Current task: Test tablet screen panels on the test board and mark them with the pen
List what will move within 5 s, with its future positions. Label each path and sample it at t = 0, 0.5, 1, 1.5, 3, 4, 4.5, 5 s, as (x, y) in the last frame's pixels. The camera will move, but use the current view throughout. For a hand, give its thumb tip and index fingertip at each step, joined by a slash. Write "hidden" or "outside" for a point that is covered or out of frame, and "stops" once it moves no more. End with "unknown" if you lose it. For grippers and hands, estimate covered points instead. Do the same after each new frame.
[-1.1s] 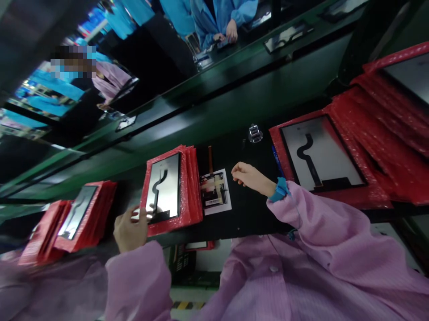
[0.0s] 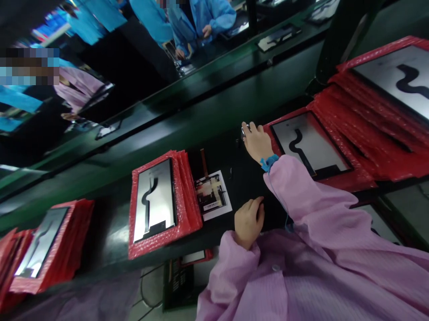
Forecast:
tablet screen panel on red bubble sleeve: (310, 146) (310, 146) (310, 146) (310, 146) (257, 192) (259, 194) (257, 191) (257, 191)
blue pen: (270, 156) (270, 157) (269, 159) (343, 151) (271, 128) (267, 141) stops
orange flex cable of the test board: (204, 162) (204, 162) (204, 162) (204, 162) (204, 162) (202, 157) (193, 156) (208, 163)
left hand: (259, 204)/(263, 198) (259, 203)/(263, 198) (268, 204)/(270, 196) (297, 194)/(284, 175) (239, 213)/(230, 203) (210, 168)/(201, 157) (199, 159)/(192, 154) (208, 165)/(215, 170)
right hand: (246, 137)/(243, 122) (244, 143)/(248, 123) (275, 168)/(271, 164) (342, 159)/(339, 158) (280, 143)/(274, 123) (249, 202)/(246, 175) (248, 202)/(239, 177) (226, 187)/(236, 198)

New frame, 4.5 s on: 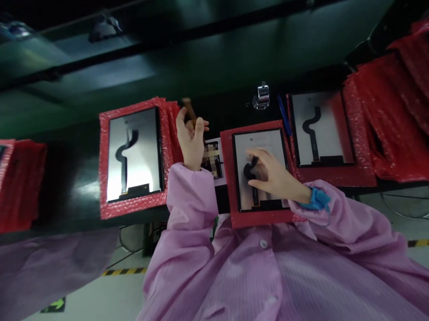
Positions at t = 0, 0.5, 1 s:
orange flex cable of the test board: (190, 111) (211, 125) (204, 127)
left hand: (199, 118)/(189, 109) (213, 126)/(217, 135) (205, 128)/(210, 132)
right hand: (251, 179)/(245, 150) (232, 159)/(239, 173) (251, 189)/(267, 143)

